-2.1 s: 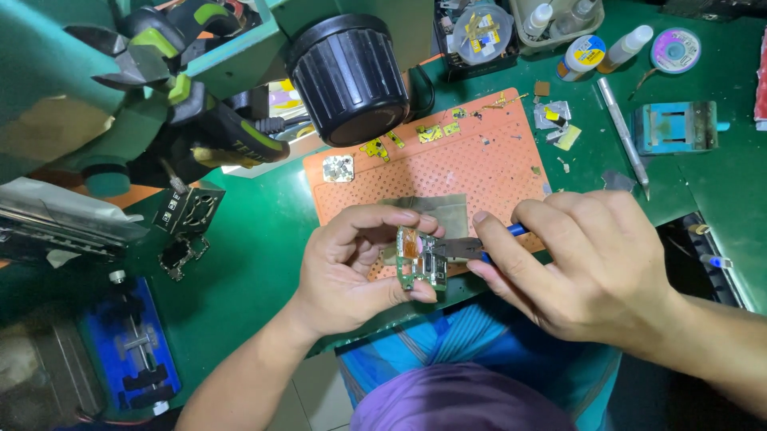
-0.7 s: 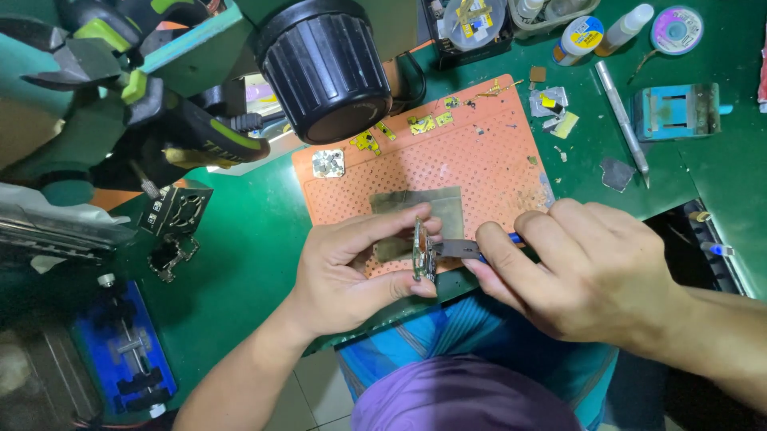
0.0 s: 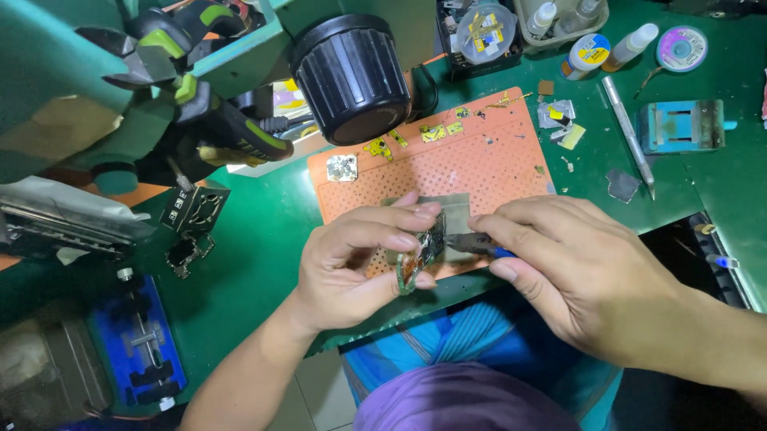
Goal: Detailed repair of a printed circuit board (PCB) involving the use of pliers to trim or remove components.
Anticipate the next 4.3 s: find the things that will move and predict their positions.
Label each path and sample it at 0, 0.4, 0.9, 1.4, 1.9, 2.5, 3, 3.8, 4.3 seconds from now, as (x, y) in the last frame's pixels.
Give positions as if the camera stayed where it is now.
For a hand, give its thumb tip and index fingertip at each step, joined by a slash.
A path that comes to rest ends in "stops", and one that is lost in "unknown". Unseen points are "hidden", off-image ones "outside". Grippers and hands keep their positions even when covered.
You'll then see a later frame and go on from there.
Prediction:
small green circuit board: (422, 254) (427, 271) (432, 279) (433, 273) (426, 270) (430, 276) (431, 283) (432, 273) (428, 270)
blue-handled cutting pliers: (487, 245) (484, 255) (481, 258) (479, 260) (486, 254) (483, 258) (484, 264) (483, 258) (486, 256)
left hand: (425, 278)/(408, 246) (426, 270)/(430, 257) (431, 279)/(439, 263) (436, 276)/(433, 256) (423, 273)/(428, 251) (429, 279)/(435, 260) (433, 281)/(439, 267) (427, 278)/(438, 255) (424, 273)/(430, 253)
right hand: (501, 268)/(481, 228) (495, 273)/(474, 249) (495, 273)/(480, 251) (480, 277)/(486, 255) (488, 273)/(485, 245) (489, 276)/(481, 257) (485, 276)/(485, 265) (481, 269)/(476, 265) (484, 270)/(478, 256)

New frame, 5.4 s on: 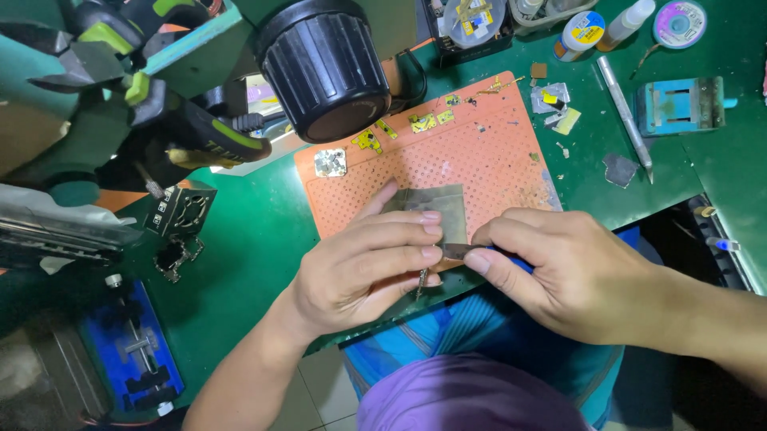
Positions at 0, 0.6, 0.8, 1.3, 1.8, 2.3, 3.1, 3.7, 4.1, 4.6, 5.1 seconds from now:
small green circuit board: (423, 278) (434, 284) (416, 257) (431, 272) (445, 293) (424, 224) (419, 223) (418, 227) (417, 230) (417, 235) (410, 300)
blue-handled cutting pliers: (478, 251) (483, 255) (485, 239) (505, 235) (507, 256) (490, 215) (461, 246) (458, 256) (464, 254) (479, 258) (462, 306)
left hand: (430, 278)/(429, 255) (433, 282)/(444, 262) (418, 263)/(418, 235) (440, 307)/(411, 270) (433, 294)/(447, 274) (410, 246)/(421, 208) (424, 253)/(403, 232) (392, 237)/(404, 224) (403, 241)/(403, 234) (440, 264)/(422, 200) (431, 312)/(422, 283)
right hand: (475, 263)/(473, 257) (473, 269)/(497, 271) (472, 255)/(494, 229) (472, 275)/(475, 244) (475, 268)/(455, 258) (508, 233)/(492, 198) (466, 266)/(472, 230) (462, 270)/(467, 236) (467, 267)/(473, 237) (481, 270)/(477, 241) (480, 336)/(461, 292)

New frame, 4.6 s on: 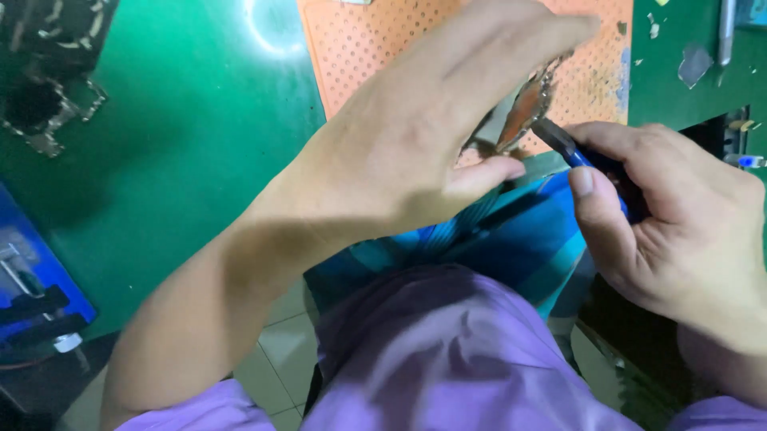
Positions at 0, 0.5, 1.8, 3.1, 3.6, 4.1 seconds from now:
small green circuit board: (527, 105) (517, 201) (537, 148) (544, 139) stops
blue-handled cutting pliers: (573, 153) (569, 213) (629, 177) (637, 171) (627, 165) (632, 164)
left hand: (538, 155)/(587, 33) (534, 219)/(552, 175) (512, 235)/(548, 60) (545, 183)/(580, 4) (539, 163)/(578, 68) (554, 153)/(576, 75)
right hand: (584, 168)/(567, 130) (596, 252)/(565, 195) (634, 234)/(684, 137) (638, 226)/(691, 131) (636, 214)/(657, 120) (645, 205)/(648, 124)

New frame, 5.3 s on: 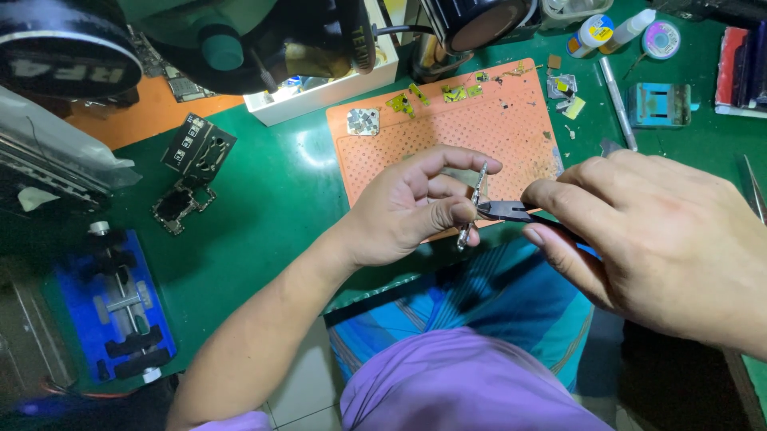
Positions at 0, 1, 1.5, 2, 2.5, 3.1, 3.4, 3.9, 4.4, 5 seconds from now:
small green circuit board: (473, 204) (473, 206) (475, 200) (476, 205) (478, 206) (478, 207) (474, 220) (470, 196) (434, 186) (430, 182)
blue-handled cutting pliers: (519, 212) (526, 213) (527, 209) (522, 211) (522, 211) (524, 212) (520, 226) (539, 195) (511, 172) (488, 223)
left hand: (472, 209)/(493, 168) (481, 216)/(499, 178) (458, 201)/(497, 154) (463, 205)/(500, 160) (465, 205)/(501, 162) (467, 206)/(500, 164) (474, 221)/(497, 182) (467, 223)/(469, 142) (455, 189)/(463, 165) (430, 191)/(451, 153)
right hand: (531, 233)/(532, 195) (520, 235)/(572, 207) (529, 241)/(548, 179) (512, 230)/(551, 184) (514, 228)/(554, 185) (515, 227)/(557, 192) (508, 239)/(559, 207) (532, 216)/(563, 162) (522, 197)/(524, 151) (487, 234)/(485, 198)

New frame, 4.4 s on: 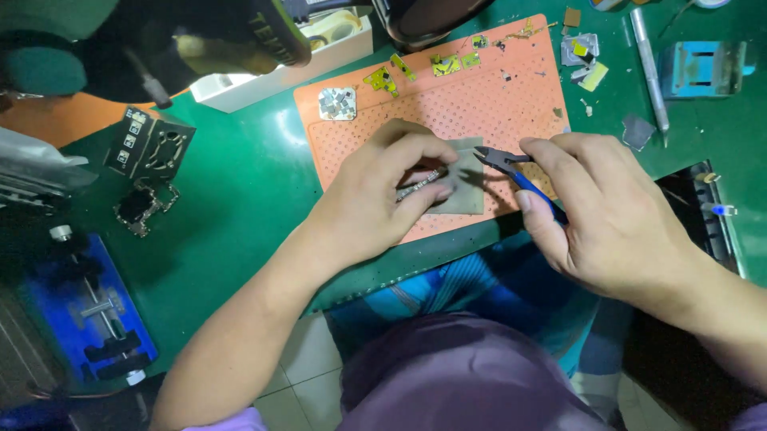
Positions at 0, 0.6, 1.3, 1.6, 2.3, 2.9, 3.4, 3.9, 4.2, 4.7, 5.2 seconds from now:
small green circuit board: (419, 186) (416, 178) (427, 177) (433, 175) (431, 172) (434, 169) (436, 166) (423, 170) (437, 168) (443, 164) (444, 163)
blue-handled cutting pliers: (513, 166) (484, 224) (479, 194) (476, 195) (469, 185) (470, 179) (483, 179) (486, 174) (485, 184) (481, 182) (482, 174)
left hand: (445, 189)/(453, 161) (417, 188)/(441, 143) (428, 204)/(429, 148) (415, 200)/(434, 151) (438, 204)/(418, 161) (432, 191)/(405, 176) (426, 196)/(407, 181) (422, 177)/(401, 180) (432, 180)/(413, 183) (424, 177)/(424, 176) (418, 178)/(430, 174)
right hand: (524, 198)/(530, 141) (483, 236)/(482, 196) (490, 212)/(496, 166) (488, 212)/(493, 171) (480, 199)/(485, 166) (481, 195)/(488, 154) (486, 193)/(499, 174) (492, 184)/(502, 166) (492, 196)/(504, 179) (489, 193)/(499, 175) (489, 187)/(496, 160)

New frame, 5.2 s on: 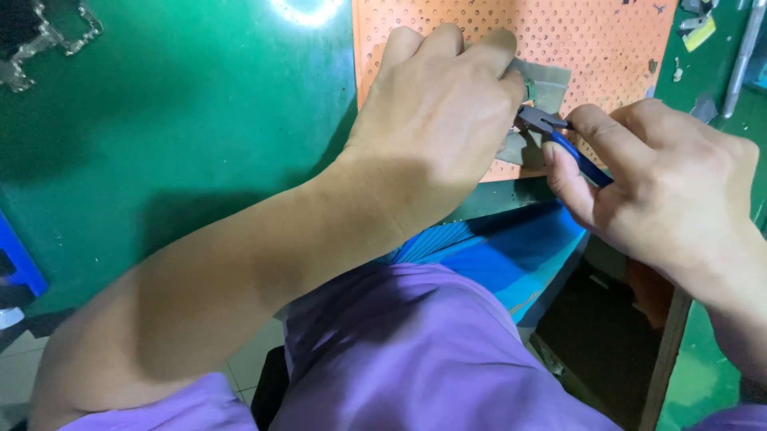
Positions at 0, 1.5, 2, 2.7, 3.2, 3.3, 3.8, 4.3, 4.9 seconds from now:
small green circuit board: (525, 101) (527, 101) (525, 101) (524, 99) (523, 106) (523, 102) (519, 114) (510, 107) (513, 108)
blue-handled cutting pliers: (551, 126) (553, 128) (547, 128) (550, 124) (546, 135) (549, 127) (589, 123) (695, 139) (663, 132)
left hand: (484, 112)/(497, 111) (485, 110)/(499, 111) (482, 109)/(500, 100) (484, 110)/(499, 103) (478, 113)/(497, 103) (482, 112)/(498, 104) (484, 120)/(498, 105) (494, 147)/(500, 86) (501, 148)/(508, 81)
right hand: (554, 144)/(576, 113) (557, 144)/(571, 116) (546, 140)/(580, 119) (552, 135)/(574, 111) (552, 147)/(575, 126) (556, 137)/(572, 115) (590, 140)/(610, 114) (684, 148)/(717, 131) (645, 155)/(684, 109)

